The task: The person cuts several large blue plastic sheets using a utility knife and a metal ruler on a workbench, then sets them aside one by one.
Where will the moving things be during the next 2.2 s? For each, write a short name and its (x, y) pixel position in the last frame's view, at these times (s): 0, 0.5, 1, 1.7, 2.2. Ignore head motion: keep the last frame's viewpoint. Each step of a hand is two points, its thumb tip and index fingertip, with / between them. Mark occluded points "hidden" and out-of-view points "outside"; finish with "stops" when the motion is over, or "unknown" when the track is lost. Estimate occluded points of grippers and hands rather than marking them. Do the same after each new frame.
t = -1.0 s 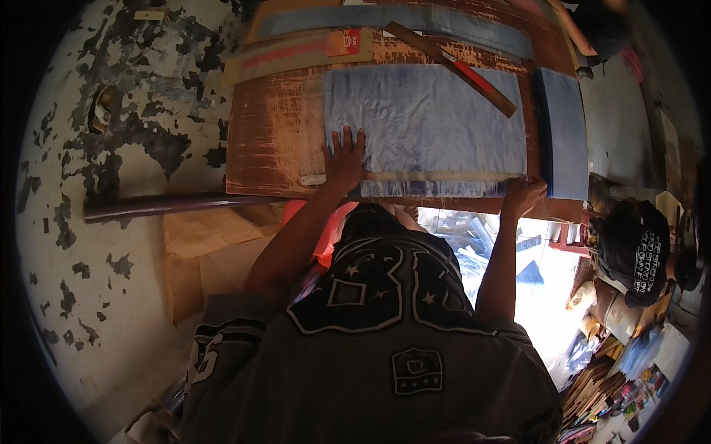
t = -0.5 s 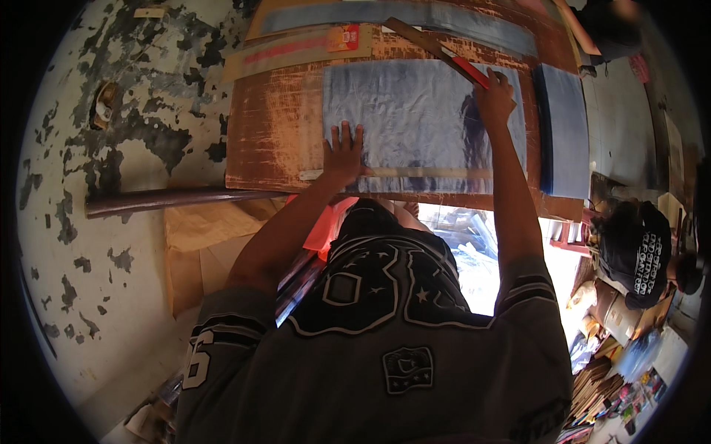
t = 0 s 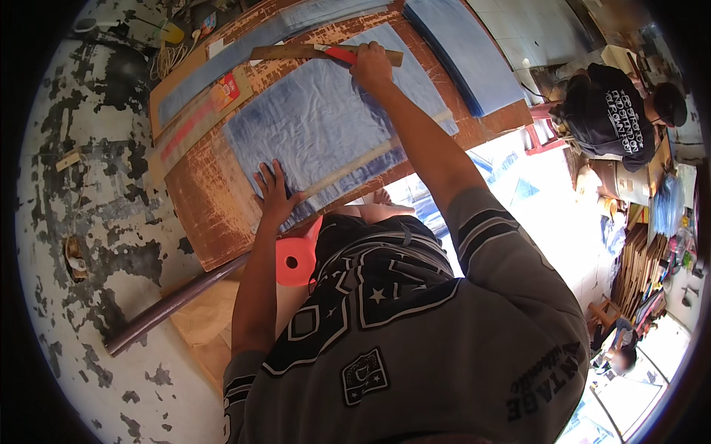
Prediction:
red utility knife: (341, 54) (442, 95) (448, 101) (455, 96) (459, 94)
long metal ruler: (358, 163) (364, 157) stops
right hand: (352, 64)/(359, 53) (440, 108)/(448, 103) (444, 107)/(452, 105) (446, 106)/(457, 104) (448, 105)/(462, 104)

